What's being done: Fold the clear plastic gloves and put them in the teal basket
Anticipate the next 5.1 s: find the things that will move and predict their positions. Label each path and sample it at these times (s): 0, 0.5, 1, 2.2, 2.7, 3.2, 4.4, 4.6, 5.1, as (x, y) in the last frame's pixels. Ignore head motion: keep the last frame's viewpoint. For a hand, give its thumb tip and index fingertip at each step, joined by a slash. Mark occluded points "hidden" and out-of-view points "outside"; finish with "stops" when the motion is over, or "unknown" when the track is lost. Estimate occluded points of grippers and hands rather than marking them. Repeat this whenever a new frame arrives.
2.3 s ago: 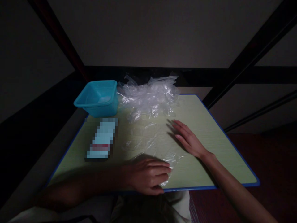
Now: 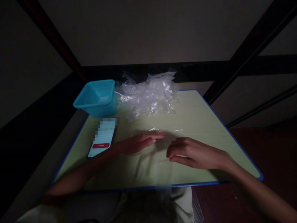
clear plastic glove: (155, 158) (169, 149) (159, 146) stops
left hand: (156, 142)/(165, 140) (147, 137)/(166, 158) (136, 138)/(154, 154) (160, 123)/(164, 119) (152, 123)/(153, 125) (153, 123)/(154, 126) (155, 130)/(160, 132) (156, 132)/(161, 133) (156, 129)/(161, 127)
right hand: (169, 161)/(170, 166) (164, 120)/(172, 125) (163, 124)/(169, 126) (165, 125)/(168, 125) (166, 123)/(167, 122) (160, 136)/(157, 128) (170, 128)/(165, 122) (170, 130)/(165, 124) (170, 129)/(164, 121)

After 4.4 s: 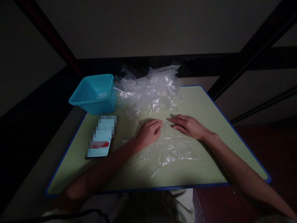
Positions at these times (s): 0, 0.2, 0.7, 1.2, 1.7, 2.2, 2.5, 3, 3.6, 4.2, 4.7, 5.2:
clear plastic glove: (162, 146) (162, 146) (162, 145) (161, 145) (162, 144) (162, 144) (157, 144) (157, 143) (157, 140) (156, 141) stops
left hand: (157, 128)/(162, 130) (158, 130)/(163, 132) (158, 127)/(163, 126) (166, 142)/(166, 125) (170, 146)/(165, 123) (160, 146)/(161, 126) (149, 160)/(148, 159) (148, 173)/(147, 164) (149, 156)/(154, 139) (155, 167)/(164, 153) (157, 186)/(167, 159) (150, 147)/(153, 136)
right hand: (173, 127)/(167, 120) (173, 129)/(167, 122) (173, 128)/(166, 119) (172, 135)/(165, 118) (176, 127)/(171, 112) (176, 129)/(170, 118) (162, 156)/(161, 157) (154, 174)/(151, 167) (155, 155)/(155, 155) (168, 145)/(166, 148) stops

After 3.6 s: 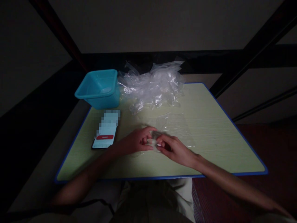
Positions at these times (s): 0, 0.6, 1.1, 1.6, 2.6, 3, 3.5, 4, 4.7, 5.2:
left hand: (152, 148)/(157, 133) (158, 158)/(166, 146) (159, 175)/(169, 151) (152, 140)/(156, 130) (146, 143)/(145, 145) (144, 145)/(143, 148) (142, 146)/(141, 148) (160, 169)/(164, 151) (163, 182)/(161, 152) (168, 187)/(166, 153)
right hand: (158, 147)/(158, 147) (171, 138)/(169, 141) (171, 138)/(168, 141) (171, 139)/(167, 142) (165, 150)/(171, 150) (164, 152)/(171, 150) (164, 153)/(171, 150) (172, 157)/(167, 149) (174, 177)/(165, 156) (175, 176)/(166, 153)

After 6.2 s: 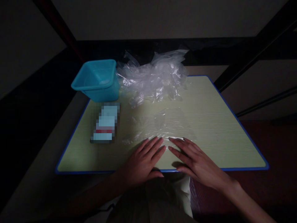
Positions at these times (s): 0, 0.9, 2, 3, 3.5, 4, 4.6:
clear plastic glove: (160, 130) (161, 130) (160, 130) (161, 131) (162, 131) (161, 130) (165, 134)
left hand: (165, 180)/(166, 148) (157, 173)/(161, 149) unknown
right hand: (175, 167)/(168, 149) (177, 165)/(171, 148) (163, 170)/(158, 148) (182, 152)/(176, 137) (186, 148)/(180, 134) (187, 149)/(181, 134) (188, 169)/(182, 150)

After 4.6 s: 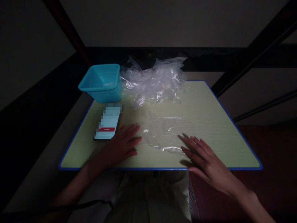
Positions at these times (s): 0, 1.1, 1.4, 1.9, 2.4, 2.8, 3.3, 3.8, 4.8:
clear plastic glove: (165, 134) (165, 139) (160, 144) (159, 145) (159, 146) (170, 152) (169, 154) (169, 153) (168, 147)
left hand: (136, 150)/(141, 140) (150, 169)/(155, 150) (152, 166)/(158, 152) (149, 161)/(154, 155) (148, 162)/(153, 156) (158, 167)/(161, 161) (157, 170)/(160, 163) (156, 169)/(158, 163) (155, 161)/(158, 164)
right hand: (186, 167)/(180, 149) (174, 173)/(170, 173) (159, 171)/(160, 177) (186, 166)/(180, 151) (177, 149)/(166, 144) (190, 159)/(178, 154) (190, 161)/(180, 157) (190, 159)/(179, 154) (186, 153)/(178, 149)

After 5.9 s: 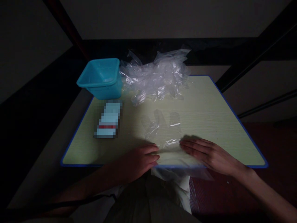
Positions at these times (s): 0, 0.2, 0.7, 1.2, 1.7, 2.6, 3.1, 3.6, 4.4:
clear plastic glove: (169, 146) (169, 146) (167, 136) (163, 128) (164, 126) (161, 130) stops
left hand: (158, 162)/(159, 162) (159, 160)/(160, 163) (153, 145)/(155, 148) (154, 128)/(156, 137) (153, 128)/(152, 131) (147, 144)/(139, 127) (148, 141)/(143, 125) (149, 139)/(143, 124) (149, 143)/(142, 123)
right hand: (193, 153)/(180, 148) (193, 151)/(179, 147) (187, 140)/(181, 144) (180, 132)/(176, 133) (179, 126)/(176, 120) (178, 136)/(172, 119) (177, 133)/(174, 118) (181, 134)/(178, 117) (179, 137)/(169, 117)

